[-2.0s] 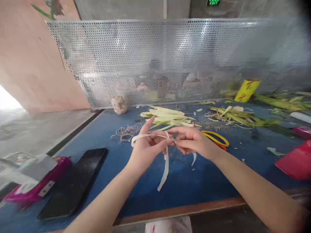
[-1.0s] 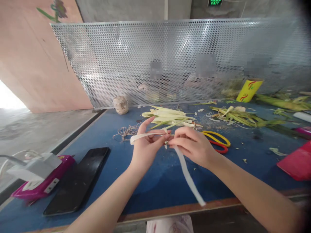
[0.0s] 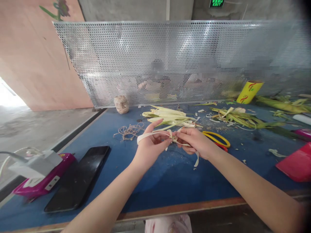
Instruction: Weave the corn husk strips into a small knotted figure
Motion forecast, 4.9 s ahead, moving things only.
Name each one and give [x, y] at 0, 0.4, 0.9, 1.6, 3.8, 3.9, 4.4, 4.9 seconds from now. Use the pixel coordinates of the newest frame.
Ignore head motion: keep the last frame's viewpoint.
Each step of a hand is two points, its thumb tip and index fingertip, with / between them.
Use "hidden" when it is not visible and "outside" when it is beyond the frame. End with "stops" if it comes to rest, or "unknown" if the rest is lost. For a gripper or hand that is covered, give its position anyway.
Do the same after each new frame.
pale knotted corn husk strips: [173, 137] [174, 138] [175, 137] [173, 139] [175, 143] [174, 144] [174, 146] [175, 146]
left hand: [175, 140]/[164, 121] [176, 140]/[163, 122] [176, 141]/[164, 122] [172, 139]/[157, 120] [175, 142]/[174, 145] [175, 142]/[174, 146] [174, 147]/[177, 145] [181, 151]/[167, 128]
right hand: [173, 132]/[177, 140] [174, 130]/[178, 139] [174, 132]/[176, 137] [178, 145]/[180, 135] [180, 144]/[171, 138] [179, 146]/[171, 141] [179, 148]/[176, 149] [177, 141]/[175, 145]

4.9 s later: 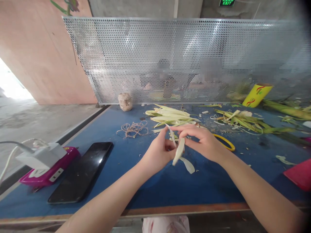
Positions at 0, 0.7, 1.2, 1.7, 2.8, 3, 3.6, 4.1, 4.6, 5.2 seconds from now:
pale knotted corn husk strips: [179, 146] [180, 145] [182, 148] [181, 147] [181, 146] [179, 146] [177, 143] [175, 144] stops
left hand: [184, 151]/[171, 127] [187, 151]/[166, 124] [192, 155]/[166, 126] [187, 151]/[164, 123] [186, 151]/[164, 127] [184, 148]/[165, 127] [176, 139]/[166, 128] [174, 139]/[164, 127] stops
right hand: [181, 141]/[179, 145] [178, 141]/[173, 144] [176, 138]/[174, 142] [178, 136]/[182, 148] [186, 131]/[178, 131] [184, 137]/[175, 138] [184, 141]/[173, 138] [181, 144]/[176, 146] [178, 144]/[177, 147] [176, 146]/[174, 148]

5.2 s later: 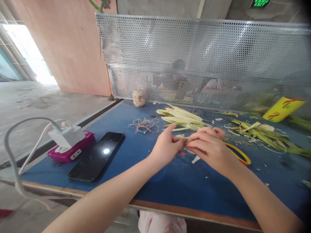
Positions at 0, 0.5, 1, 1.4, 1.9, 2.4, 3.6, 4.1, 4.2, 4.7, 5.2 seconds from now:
pale knotted corn husk strips: [186, 143] [186, 144] [185, 134] [187, 130] [188, 130] [186, 131] [183, 128] [182, 129] [182, 130] [188, 134] [191, 145]
left hand: [188, 141]/[177, 125] [188, 143]/[178, 126] [181, 129]/[180, 125] [183, 128]/[171, 121] [185, 128]/[173, 120] [185, 127]/[171, 117] [183, 125]/[166, 112] [184, 123]/[170, 113] [186, 125]/[173, 114] [194, 135]/[178, 115] [198, 137]/[186, 123]
right hand: [190, 147]/[187, 149] [190, 148]/[185, 142] [186, 145]/[188, 147] [185, 140]/[186, 142] [186, 138]/[189, 141] [182, 141]/[184, 146] [186, 150]/[188, 151] [192, 150]/[195, 155] [197, 140]/[198, 143] [196, 139]/[196, 144] [195, 134]/[197, 149]

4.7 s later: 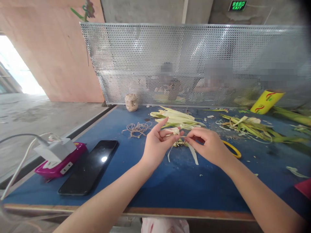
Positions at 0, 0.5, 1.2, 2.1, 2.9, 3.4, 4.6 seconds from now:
pale knotted corn husk strips: [179, 135] [182, 146] [184, 147] [185, 143] [180, 140] [180, 136] [186, 138]
left hand: [182, 137]/[168, 118] [187, 138]/[177, 125] [190, 142]/[178, 124] [190, 143]/[177, 125] [179, 132]/[165, 119] [179, 134]/[164, 116] [178, 132]/[150, 112]
right hand: [186, 140]/[187, 144] [185, 135]/[188, 150] [191, 145]/[179, 140] [197, 139]/[189, 126] [187, 146]/[187, 152] [179, 143]/[175, 137] [189, 129]/[186, 133]

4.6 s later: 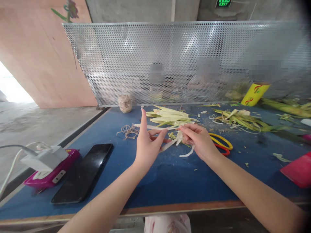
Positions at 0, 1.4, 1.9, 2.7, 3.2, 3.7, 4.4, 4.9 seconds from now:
pale knotted corn husk strips: [177, 136] [178, 132] [174, 134] [176, 135] [177, 136] [172, 135] [172, 139] [170, 135]
left hand: [169, 131]/[141, 113] [182, 147]/[149, 115] [172, 133]/[150, 117] [175, 134]/[159, 120] [177, 135]/[161, 123] [174, 137]/[152, 115] [173, 133]/[148, 116] [168, 128]/[140, 115]
right hand: [180, 127]/[178, 131] [181, 125]/[181, 131] [175, 134]/[172, 139] [176, 132]/[172, 131] [178, 129]/[174, 129] [175, 138]/[170, 131] [171, 137]/[171, 143] [171, 139]/[170, 144]

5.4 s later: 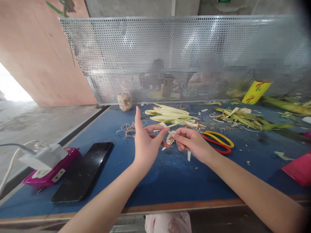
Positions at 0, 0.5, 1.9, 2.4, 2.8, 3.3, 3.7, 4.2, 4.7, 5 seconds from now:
pale knotted corn husk strips: [171, 136] [174, 133] [175, 134] [175, 135] [175, 138] [174, 137] [176, 138] [177, 136] [182, 136] [184, 139]
left hand: [170, 129]/[138, 109] [175, 132]/[145, 113] [180, 137]/[158, 118] [183, 141]/[162, 119] [182, 144]/[163, 119] [170, 128]/[162, 119] [176, 132]/[163, 120] [183, 139]/[167, 122] [174, 133]/[166, 113] [178, 138]/[168, 113]
right hand: [172, 135]/[175, 141] [174, 134]/[173, 135] [175, 133]/[174, 134] [175, 133]/[175, 135] [179, 128]/[176, 131] [180, 129]/[179, 133] [175, 132]/[173, 137] [177, 133]/[180, 137] [185, 131]/[184, 133] [189, 133]/[186, 135]

